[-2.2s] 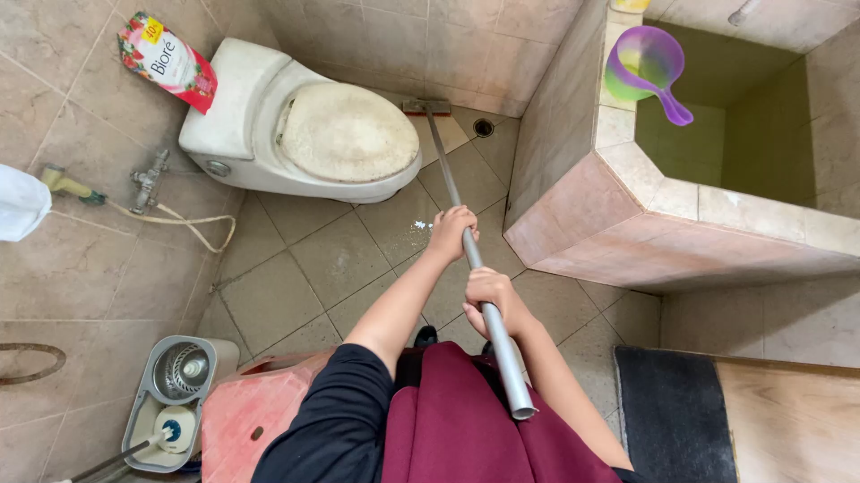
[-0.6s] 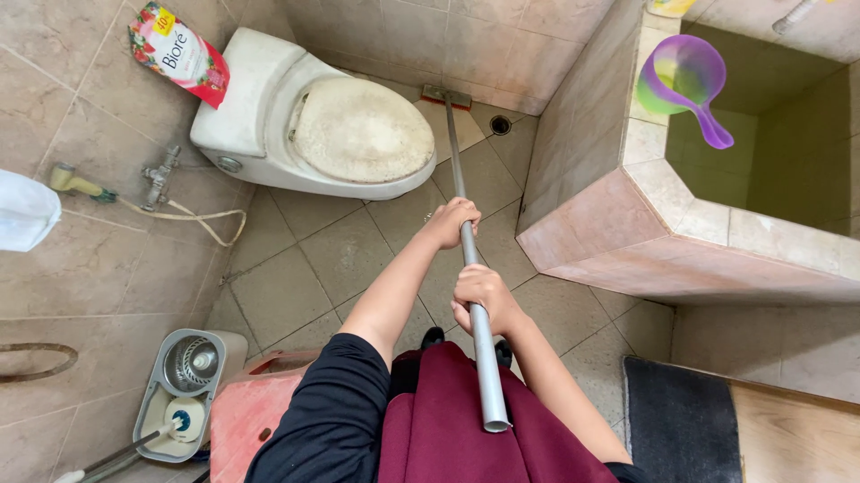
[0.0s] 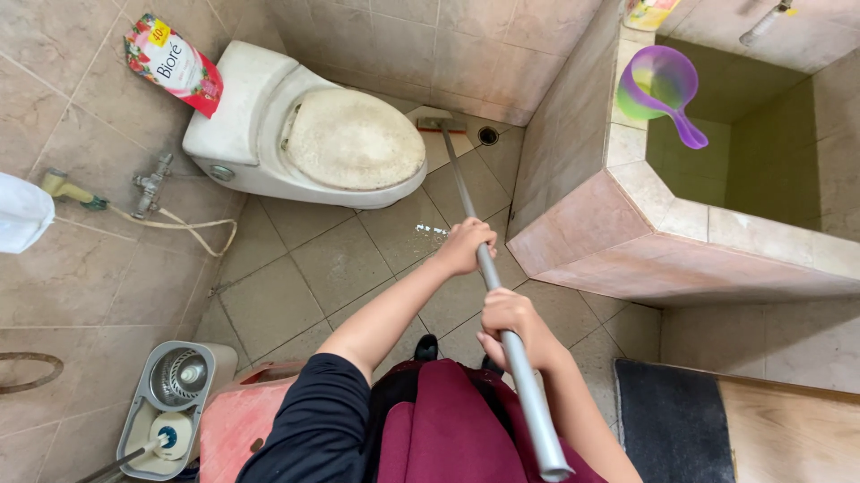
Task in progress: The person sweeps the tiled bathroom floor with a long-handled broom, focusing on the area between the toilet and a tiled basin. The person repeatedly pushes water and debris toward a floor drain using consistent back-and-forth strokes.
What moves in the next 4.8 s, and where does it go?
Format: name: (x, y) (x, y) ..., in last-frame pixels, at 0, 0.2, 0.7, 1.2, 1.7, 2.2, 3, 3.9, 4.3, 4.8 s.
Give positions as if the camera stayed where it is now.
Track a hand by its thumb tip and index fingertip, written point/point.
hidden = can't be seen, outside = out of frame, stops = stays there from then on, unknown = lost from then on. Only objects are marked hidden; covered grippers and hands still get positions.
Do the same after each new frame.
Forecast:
long-handled broom with grey pole: (489, 271) (506, 281) (492, 252) (503, 238) (485, 246) (508, 256) (514, 233) (525, 260) (560, 237) (563, 246)
left hand: (496, 254)/(486, 252) (515, 262)/(504, 264) (500, 238)/(489, 237) (509, 225)/(497, 224) (493, 232)/(481, 228) (518, 239)/(502, 238) (522, 221)/(511, 221) (531, 249)/(522, 248) (558, 226)/(545, 224) (556, 231)/(547, 231)
right hand: (474, 331)/(505, 342) (498, 357)/(522, 361) (472, 302)/(500, 312) (486, 276)/(507, 292) (465, 289)/(489, 302) (485, 301)/(513, 318) (494, 265)/(519, 283) (505, 305)/(527, 318) (556, 261)/(570, 284) (570, 274)/(573, 296)

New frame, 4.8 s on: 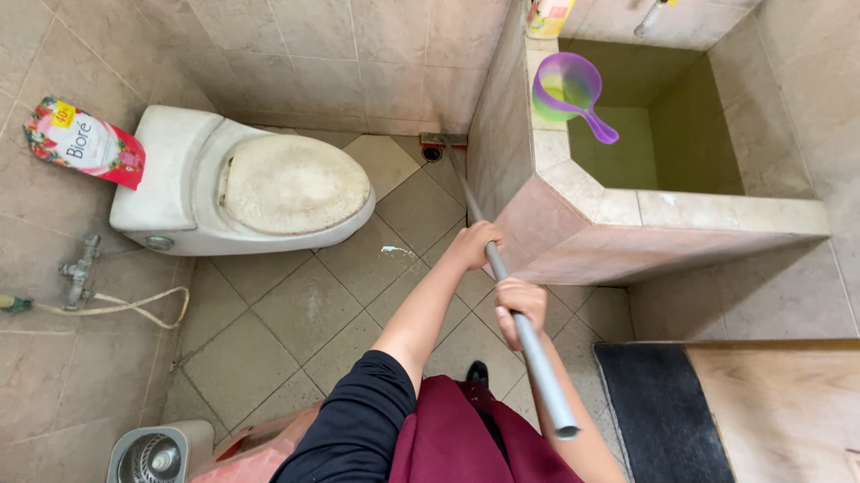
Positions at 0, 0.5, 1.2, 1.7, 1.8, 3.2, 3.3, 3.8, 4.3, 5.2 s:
long-handled broom with grey pole: (499, 267) (479, 336) (510, 421) (474, 356) (479, 364) (501, 340) (482, 327) (478, 363) (562, 463) (444, 452)
left hand: (499, 248)/(490, 250) (486, 313)/(480, 306) (497, 351)/(490, 347) (481, 338)/(472, 335) (486, 340)/(474, 338) (501, 310)/(497, 311) (483, 302)/(478, 301) (486, 337)/(475, 335) (560, 402)/(541, 408) (458, 422)/(450, 418)
right hand: (494, 305)/(506, 322) (461, 403)/(485, 412) outside (473, 446)/(491, 449) (479, 452)/(497, 454) (508, 422)/(534, 430) (481, 402)/(502, 406) (478, 459)/(505, 460) outside outside

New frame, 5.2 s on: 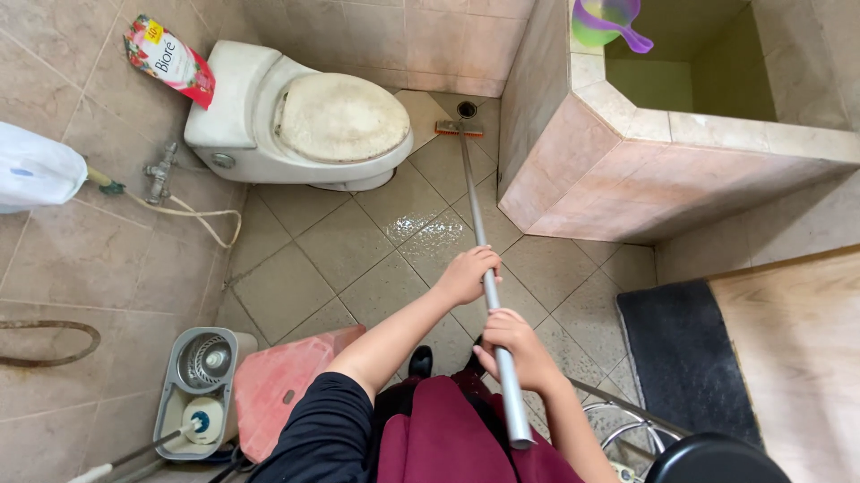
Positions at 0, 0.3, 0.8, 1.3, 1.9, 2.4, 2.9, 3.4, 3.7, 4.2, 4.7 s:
long-handled broom with grey pole: (490, 286) (480, 289) (479, 297) (498, 330) (464, 336) (489, 277) (503, 313) (498, 350) (476, 314) (535, 373) (497, 308)
left hand: (498, 280)/(492, 276) (491, 283)/(485, 280) (491, 290)/(484, 289) (508, 322)/(501, 318) (476, 317)/(469, 316) (501, 315)/(500, 303) (505, 345)/(511, 333) (526, 369)/(511, 372) (484, 355)/(484, 345) (568, 400)/(550, 394) (509, 347)/(505, 335)
right hand: (474, 348)/(496, 358) (463, 356)/(485, 364) (465, 374)/(487, 378) (487, 414)/(509, 420) (444, 465)/(460, 465) (479, 381)/(495, 387) (501, 438)/(522, 444) outside (463, 437)/(483, 443) outside (482, 428)/(500, 434)

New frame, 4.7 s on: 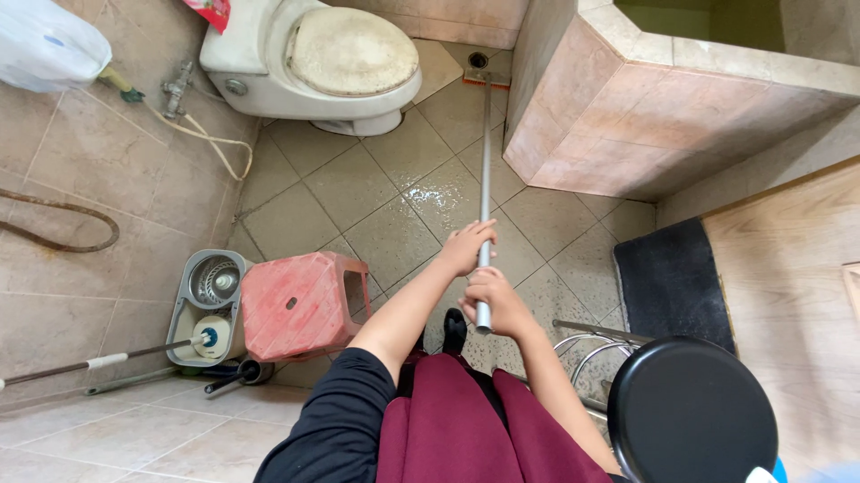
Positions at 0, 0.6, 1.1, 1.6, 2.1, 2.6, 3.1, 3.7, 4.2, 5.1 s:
long-handled broom with grey pole: (485, 205) (516, 226) (491, 206) (518, 236) (484, 213) (514, 234) (479, 212) (490, 234) (467, 212) (459, 212)
left hand: (496, 253)/(493, 243) (544, 268)/(533, 264) (501, 254)/(498, 243) (550, 277)/(538, 272) (498, 258)/(493, 250) (550, 276)/(538, 270) (496, 258)/(489, 250) (527, 269)/(514, 269) (480, 251)/(482, 245) (477, 249)/(474, 245)
right hand: (463, 302)/(479, 306) (502, 328)/(535, 351) (468, 296)/(487, 305) (514, 363)/(547, 376) (463, 310)/(483, 317) (519, 353)/(550, 377) (465, 312)/(483, 317) (503, 352)/(529, 363) (468, 304)/(488, 313) (454, 315)/(468, 315)

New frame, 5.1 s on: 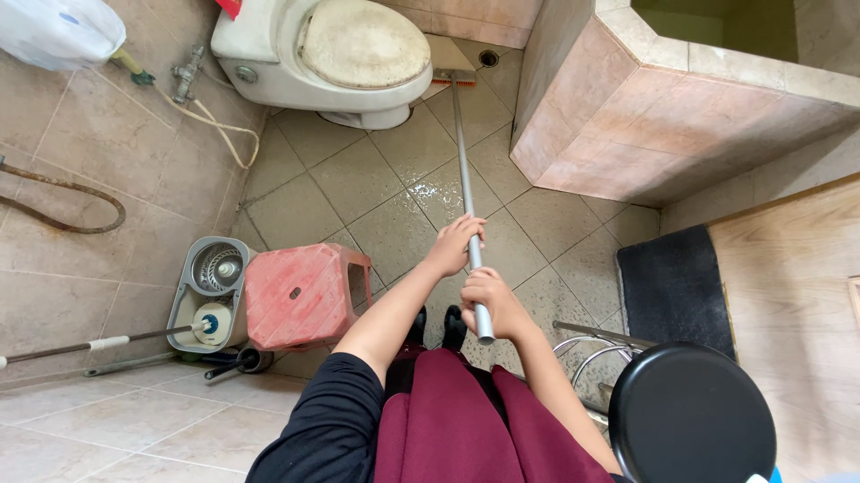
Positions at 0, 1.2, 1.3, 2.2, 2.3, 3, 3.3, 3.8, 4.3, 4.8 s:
long-handled broom with grey pole: (469, 208) (476, 218) (484, 223) (491, 215) (496, 217) (509, 215) (509, 216) (522, 223) (503, 195) (508, 145)
left hand: (485, 247)/(481, 242) (497, 252)/(487, 251) (506, 255)/(496, 253) (503, 255)/(498, 248) (512, 252)/(505, 246) (524, 250)/(520, 243) (521, 255)/(517, 246) (538, 267)/(540, 257) (514, 240)/(512, 229) (516, 193)/(519, 178)
right hand: (461, 311)/(475, 312) (468, 322)/(489, 329) (478, 333)/(499, 339) (466, 321)/(487, 323) (473, 320)/(496, 321) (489, 308)/(511, 318) (493, 315)/(516, 327) (515, 321)/(540, 341) (485, 285)/(503, 293) (494, 223)/(507, 227)

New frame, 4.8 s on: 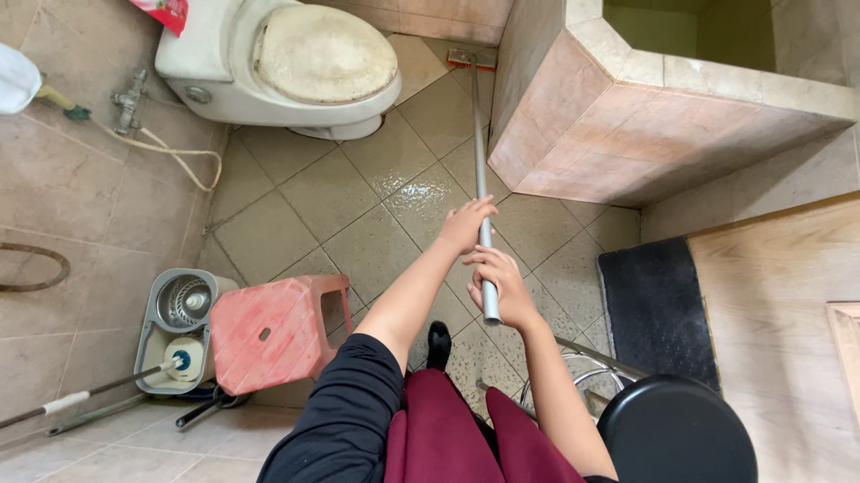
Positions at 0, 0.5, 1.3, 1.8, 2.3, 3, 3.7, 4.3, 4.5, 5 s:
long-handled broom with grey pole: (481, 189) (482, 168) (479, 195) (500, 208) (525, 257) (496, 185) (489, 141) (506, 187) (541, 225) (504, 192)
left hand: (494, 231)/(496, 215) (472, 215)/(490, 197) (494, 227)/(492, 215) (517, 238)/(515, 227) (536, 269)/(530, 260) (510, 218)/(504, 210) (504, 175)/(497, 173) (525, 217)/(510, 211) (561, 235)/(541, 238) (521, 229)/(508, 225)
right hand: (467, 285)/(481, 290) (463, 265)/(481, 266) (463, 285)/(482, 293) (484, 302)/(505, 310) (519, 352)/(550, 368) (480, 269)/(507, 282) (471, 206)/(494, 222) (496, 271)/(522, 286) (552, 318)/(574, 329) (494, 289)/(519, 296)

